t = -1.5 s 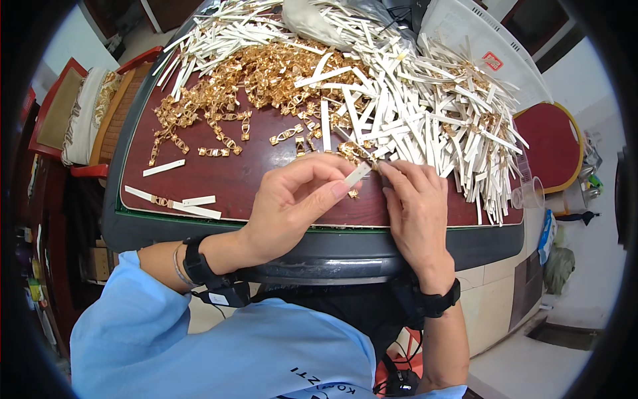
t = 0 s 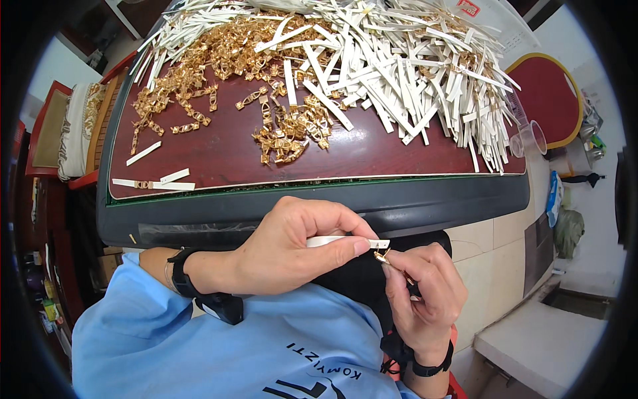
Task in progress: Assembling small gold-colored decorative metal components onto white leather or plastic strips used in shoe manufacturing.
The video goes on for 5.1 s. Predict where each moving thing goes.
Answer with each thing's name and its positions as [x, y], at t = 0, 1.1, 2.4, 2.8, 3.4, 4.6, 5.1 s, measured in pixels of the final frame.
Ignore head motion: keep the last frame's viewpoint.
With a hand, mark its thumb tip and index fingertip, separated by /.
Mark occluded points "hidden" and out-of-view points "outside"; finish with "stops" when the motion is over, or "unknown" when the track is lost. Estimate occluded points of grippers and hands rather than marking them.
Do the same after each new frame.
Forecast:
white strip: [344, 241] [339, 245] [374, 242] [369, 253] [353, 262] [404, 309] [406, 308]
gold metal link ornament: [382, 257] [373, 262] [406, 246] [416, 252] [395, 272] [407, 256] [408, 255]
left hand: [361, 247]/[371, 240] [357, 253]/[369, 247] [353, 237]/[356, 245] [345, 256]/[354, 257] [364, 285]/[383, 256] [376, 208]/[383, 186] [319, 135]/[335, 124]
right hand: [388, 267]/[394, 253] [382, 271]/[387, 257] [411, 252]/[407, 240] [411, 257]/[410, 244] [384, 277]/[388, 271] [415, 258]/[400, 253] [415, 256]/[404, 253]

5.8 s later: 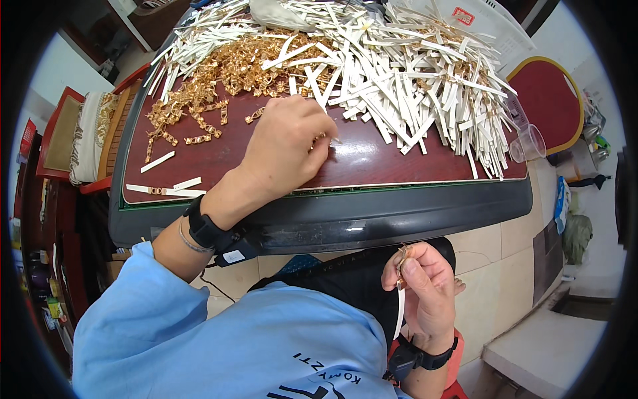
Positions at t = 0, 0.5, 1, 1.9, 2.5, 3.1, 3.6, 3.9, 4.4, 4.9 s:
gold metal link ornament: [407, 262] [409, 263] [402, 262] [401, 271] [382, 272] [378, 269] [372, 264] [368, 269] [376, 272] [373, 275]
white strip: [333, 140] [337, 144] [371, 260] [356, 265] [370, 259] [368, 256] [361, 253] [356, 256] [367, 261] [368, 264]
left hand: [319, 136]/[327, 134] [323, 115]/[329, 112] [375, 235]/[373, 237] [370, 260]/[371, 253] [369, 268]/[377, 261] [366, 264]/[376, 256] [362, 254]/[374, 251] [358, 258]/[369, 255] [364, 268]/[370, 265] [364, 272]/[370, 269]

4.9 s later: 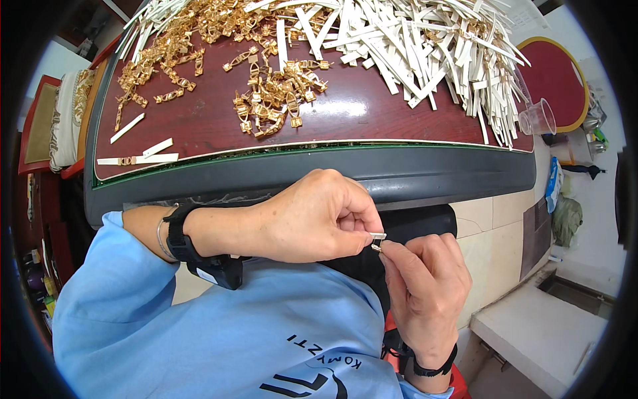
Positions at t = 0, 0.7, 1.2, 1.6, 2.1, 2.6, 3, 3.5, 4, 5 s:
gold metal link ornament: [377, 247] [389, 252] [390, 248] [430, 245] [406, 242] [397, 235] [398, 234] [406, 225] [399, 230] [370, 207]
white strip: [374, 236] [357, 239] [355, 236] [373, 214] [358, 196] [353, 195] [349, 203] [351, 188] [344, 198] [303, 170]
left hand: [366, 243]/[372, 240] [375, 256]/[380, 243] [377, 253]/[374, 244] [389, 252]/[404, 237] [386, 232]/[389, 236] [383, 230]/[390, 231] [388, 230]/[392, 230] [383, 222]/[394, 219] [384, 234]/[388, 224] [386, 222]/[392, 228]
right hand: [393, 262]/[394, 244] [394, 261]/[401, 240] [393, 256]/[400, 240] [424, 253]/[442, 242] [394, 247]/[405, 229] [392, 238]/[403, 223] [386, 234]/[406, 223] [408, 233]/[412, 218] [395, 237]/[396, 225] [395, 234]/[400, 219]

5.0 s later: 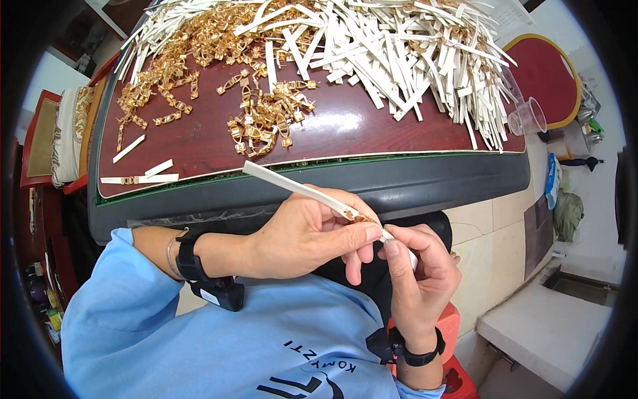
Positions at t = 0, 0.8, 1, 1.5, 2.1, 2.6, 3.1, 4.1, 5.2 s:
white strip: [401, 249] [396, 235] [390, 219] hidden hidden hidden hidden hidden hidden
gold metal link ornament: [359, 218] [362, 210] [360, 201] hidden hidden hidden hidden hidden hidden
white strip: [294, 187] [291, 202] [285, 183] hidden hidden hidden hidden hidden hidden
white strip: hidden hidden hidden hidden [375, 90] [340, 145] [330, 153] [340, 171] [370, 173]
left hand: [374, 232]/[381, 237] [367, 219]/[373, 225] [369, 215]/[373, 218] [331, 186]/[344, 180] [344, 192]/[353, 191] [326, 141]/[333, 154] [325, 168]/[339, 173] [332, 183]/[342, 175] [300, 117]/[312, 107]
right hand: [385, 242]/[388, 228] [380, 229]/[381, 218] [384, 220]/[379, 214] [488, 44]/[489, 32] [396, 121]/[399, 115] [365, 185]/[360, 185] [348, 186]/[348, 149] [362, 197]/[361, 183] [377, 183]/[375, 179]

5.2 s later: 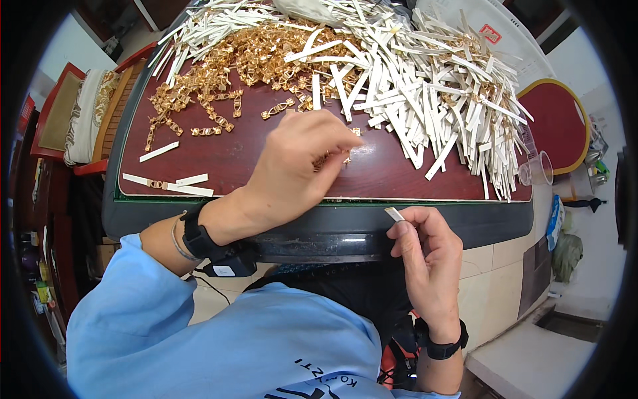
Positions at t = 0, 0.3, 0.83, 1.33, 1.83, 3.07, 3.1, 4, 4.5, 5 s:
white strip: [397, 216] [404, 209] [386, 220] [386, 217] [354, 261] [376, 238] [376, 238] [354, 244] [374, 252] [446, 284]
gold metal link ornament: [349, 153] [359, 154] [380, 211] [400, 222] [394, 246] [383, 250] [384, 250] [402, 259] [412, 263] [447, 216]
left hand: [342, 158]/[356, 151] [346, 149]/[346, 132] [367, 218]/[369, 205] [369, 216]/[377, 209] [370, 229]/[369, 225] [371, 244]/[381, 242] [372, 244]/[381, 242] [370, 253]/[376, 243] [375, 264]/[376, 248] [397, 253]/[393, 243]
right hand: [402, 226]/[400, 222] [407, 222]/[401, 217] [392, 229]/[388, 223] [390, 233]/[394, 227] [399, 255]/[407, 248] [394, 259]/[398, 252] [393, 258]/[398, 251] [386, 262]/[395, 251] [397, 276]/[405, 262] [447, 220]/[439, 221]

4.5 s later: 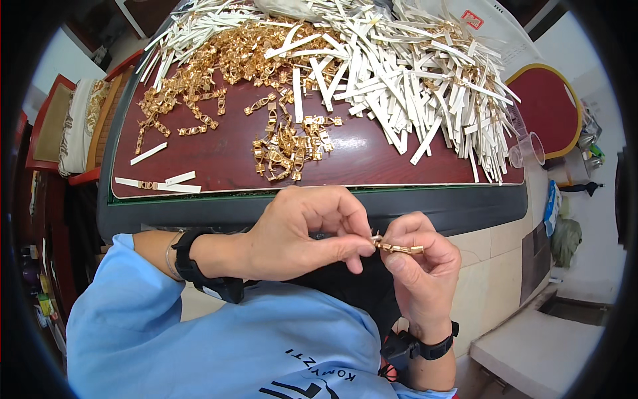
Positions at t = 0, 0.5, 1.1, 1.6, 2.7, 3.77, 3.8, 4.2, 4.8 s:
white strip: [359, 238] [438, 270] [412, 224] [425, 280] hidden hidden hidden hidden hidden
gold metal link ornament: [399, 247] [434, 199] [404, 147] [397, 198] [384, 225] [383, 233] [383, 234] [385, 236] [382, 231]
white strip: [388, 129] [388, 129] [377, 131] [364, 179] [350, 186] [338, 195] [334, 204] [333, 213] [342, 193]
left hand: [361, 251]/[361, 234] [384, 239]/[379, 229] [374, 221]/[373, 222] [372, 198]/[377, 201] [366, 211]/[375, 208] [364, 224]/[371, 213] [364, 225]/[370, 213] [373, 245]/[373, 235] [366, 229]/[373, 220]
right hand: [384, 261]/[391, 246] [434, 203]/[427, 205] [407, 150]/[410, 153] [401, 208]/[389, 211] [388, 238]/[389, 232] [380, 240]/[388, 231] [380, 241]/[387, 231] [382, 245]/[394, 236] [385, 237]/[389, 224]

